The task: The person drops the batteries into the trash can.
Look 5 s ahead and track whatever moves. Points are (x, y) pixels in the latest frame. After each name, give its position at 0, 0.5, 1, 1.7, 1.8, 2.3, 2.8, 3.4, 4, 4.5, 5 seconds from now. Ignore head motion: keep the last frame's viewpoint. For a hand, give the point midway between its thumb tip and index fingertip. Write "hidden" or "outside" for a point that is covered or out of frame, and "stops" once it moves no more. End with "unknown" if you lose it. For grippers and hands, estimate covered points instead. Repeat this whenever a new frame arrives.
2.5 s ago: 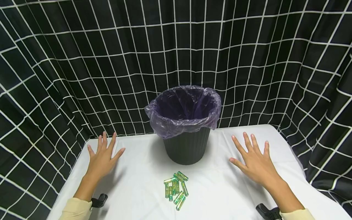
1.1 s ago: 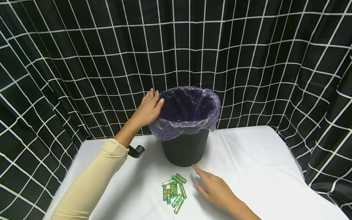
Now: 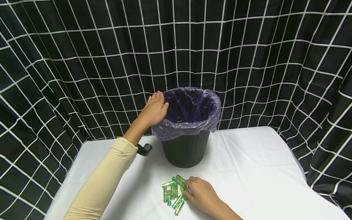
green and gold battery: (183, 193) (183, 192) (184, 193) (189, 190) (189, 187) (191, 177) (195, 167) (198, 157) (198, 140) (200, 120) (196, 110)
right hand: (190, 183) (190, 185) (192, 186) (195, 184) (195, 182) (198, 173) (202, 163) (204, 153) (203, 138) (204, 120) (201, 111)

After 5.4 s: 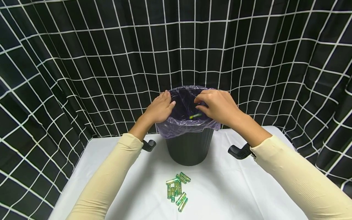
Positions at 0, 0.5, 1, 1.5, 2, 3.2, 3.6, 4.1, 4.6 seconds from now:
right hand: (202, 106) (203, 108) (205, 113) (204, 127) (202, 146) (192, 187) (189, 192) (189, 196) (190, 197)

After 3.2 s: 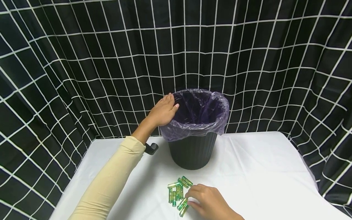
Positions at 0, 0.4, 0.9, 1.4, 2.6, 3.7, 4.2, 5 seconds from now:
green and gold battery: (184, 210) (184, 210) (184, 210) (185, 211) (184, 208) (186, 195) (189, 183) (191, 155)
right hand: (194, 192) (191, 196) (191, 201) (191, 201) (191, 201) (194, 187) (196, 177) (199, 150)

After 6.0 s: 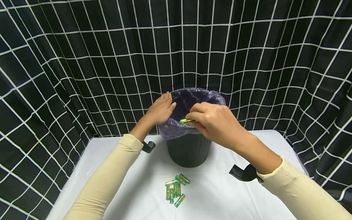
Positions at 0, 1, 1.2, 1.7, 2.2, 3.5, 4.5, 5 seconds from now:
green and gold battery: (188, 121) (188, 107) (188, 108) hidden hidden hidden hidden hidden
right hand: (196, 120) (194, 108) (194, 109) (194, 110) (196, 114) (193, 154) (189, 186) (188, 188)

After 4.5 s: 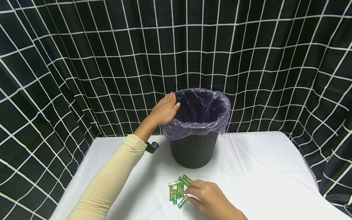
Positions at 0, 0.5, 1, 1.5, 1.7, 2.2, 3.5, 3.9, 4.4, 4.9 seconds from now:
green and gold battery: (183, 202) (183, 202) (183, 202) (183, 202) (184, 204) (184, 204) (188, 189) (191, 176) (195, 156) (197, 137)
right hand: (193, 188) (192, 189) (191, 191) (191, 192) (191, 194) (192, 196) (196, 182) (200, 168) (204, 151) (205, 133)

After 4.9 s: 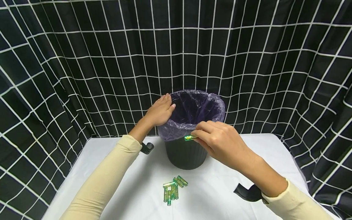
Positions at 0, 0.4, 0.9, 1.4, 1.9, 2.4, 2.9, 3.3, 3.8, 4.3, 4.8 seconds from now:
green and gold battery: (192, 137) (191, 124) (191, 114) (192, 106) (195, 101) hidden hidden hidden hidden hidden hidden
right hand: (200, 134) (199, 122) (199, 114) (198, 107) (201, 103) (200, 103) (201, 107) (200, 113) (197, 125) (197, 141) (196, 152)

